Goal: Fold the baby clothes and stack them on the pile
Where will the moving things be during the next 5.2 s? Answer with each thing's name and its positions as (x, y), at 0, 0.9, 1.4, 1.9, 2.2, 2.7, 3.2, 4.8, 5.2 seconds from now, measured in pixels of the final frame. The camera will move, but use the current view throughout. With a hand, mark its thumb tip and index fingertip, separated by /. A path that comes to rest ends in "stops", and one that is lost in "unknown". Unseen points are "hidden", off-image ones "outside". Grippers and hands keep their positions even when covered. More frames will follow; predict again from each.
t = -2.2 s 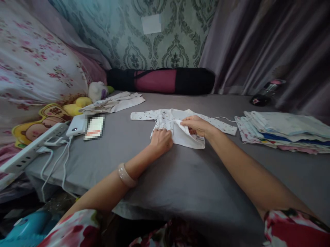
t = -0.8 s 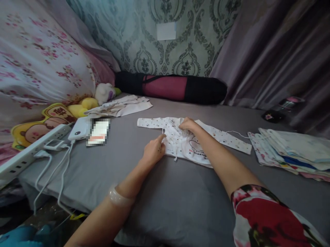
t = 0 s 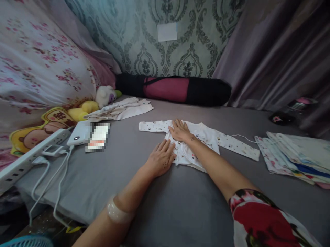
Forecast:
left hand: (174, 155)/(175, 145) (185, 148)/(178, 151) (180, 149)/(178, 151) (195, 157)/(195, 147) (192, 156)/(193, 146) (196, 156)/(193, 143) (199, 158)/(193, 144) (195, 155)/(196, 148) (198, 153)/(196, 153)
right hand: (169, 126)/(173, 121) (190, 164)/(188, 157) (196, 167)/(193, 170) (198, 154)/(200, 142) (198, 172)/(195, 156) (194, 141)/(194, 135) (196, 127)/(199, 123) (230, 131)/(224, 130) (246, 144)/(240, 141)

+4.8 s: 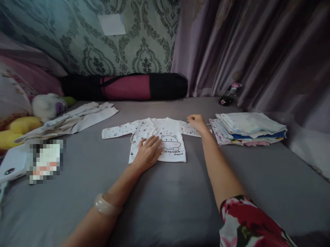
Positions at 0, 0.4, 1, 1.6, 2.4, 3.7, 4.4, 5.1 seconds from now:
left hand: (161, 149)/(163, 141) (164, 146)/(163, 146) (179, 131)/(179, 129) (182, 132)/(180, 123) (161, 125)/(161, 121) (153, 133)/(156, 131) (182, 150)/(181, 141) (168, 137)/(168, 130)
right hand: (190, 119)/(186, 119) (203, 127)/(200, 126) (205, 129)/(204, 128) (198, 114)/(198, 113) (173, 116)/(173, 114) (163, 130)/(167, 123) (176, 121)/(178, 123) (180, 118)/(180, 119)

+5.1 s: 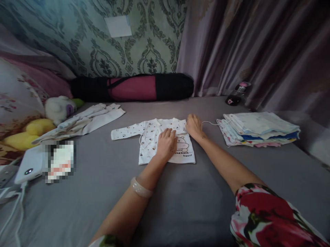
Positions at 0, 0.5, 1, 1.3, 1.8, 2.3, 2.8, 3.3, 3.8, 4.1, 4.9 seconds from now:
left hand: (177, 138)/(176, 131) (170, 138)/(166, 130) (166, 136)/(164, 130) (165, 135)/(163, 129) (139, 125)/(141, 123) (118, 133)/(114, 132) (117, 135)/(114, 135) (113, 121)/(112, 124) (122, 115)/(122, 118) (139, 112)/(142, 113) (148, 131)/(149, 124)
right hand: (187, 119)/(187, 119) (172, 129)/(175, 122) (168, 124)/(172, 119) (168, 125)/(172, 119) (151, 127)/(153, 120) (150, 129)/(153, 122) (141, 129)/(144, 122) (141, 129)/(143, 123) (148, 123)/(145, 119) (161, 121)/(157, 123) (168, 126)/(168, 127)

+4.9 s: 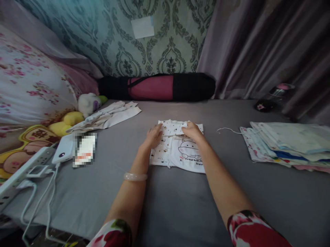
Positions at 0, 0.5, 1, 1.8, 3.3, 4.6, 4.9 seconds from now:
left hand: (161, 132)/(162, 125) (169, 129)/(171, 123) (170, 134)/(172, 127) (164, 134)/(167, 126) (177, 128)/(171, 122) (176, 137)/(172, 128) (175, 155)/(174, 143)
right hand: (182, 129)/(182, 130) (184, 125)/(183, 124) (174, 133)/(174, 126) (185, 129)/(188, 126) (183, 129)/(184, 123) (183, 133)/(184, 125) (178, 156)/(177, 143)

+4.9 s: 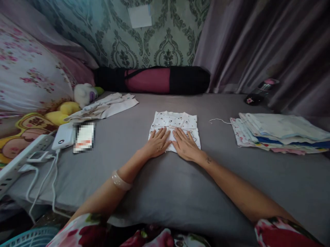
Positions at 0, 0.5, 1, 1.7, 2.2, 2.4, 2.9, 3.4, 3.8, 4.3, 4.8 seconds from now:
white patterned baby shirt: (175, 132) (175, 132) (175, 132) (175, 132) (175, 132) (175, 132) (175, 131) (175, 129) (175, 123) (175, 119) (176, 120)
left hand: (171, 142)/(170, 132) (169, 142)/(167, 132) (165, 143)/(162, 132) (170, 148)/(170, 138) (150, 136)/(146, 132) (153, 138)/(149, 134) (157, 142)/(156, 143) (152, 138)/(155, 136) (155, 124)/(155, 127) (157, 115)/(158, 116) (157, 114)/(157, 115)
right hand: (173, 142)/(173, 132) (178, 140)/(178, 130) (185, 142)/(189, 132) (174, 153)/(172, 142) (203, 134)/(203, 131) (199, 137)/(198, 136) (195, 156)/(191, 150) (195, 138)/(193, 138) (194, 124)/(191, 123) (195, 114)/(193, 114) (194, 115)/(195, 115)

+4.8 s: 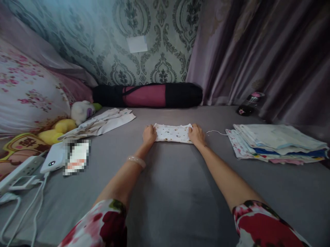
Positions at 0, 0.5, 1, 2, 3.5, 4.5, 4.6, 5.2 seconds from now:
left hand: (154, 128)/(154, 129) (156, 127)/(153, 126) (169, 132)/(169, 129) (160, 132)/(157, 127) (169, 134)/(169, 129) (147, 124)/(151, 125) stops
right hand: (191, 128)/(191, 128) (192, 127)/(192, 127) (171, 134)/(169, 129) (185, 132)/(188, 127) (173, 134)/(174, 129) (163, 134)/(165, 129) (160, 133)/(162, 128) (155, 132)/(158, 127)

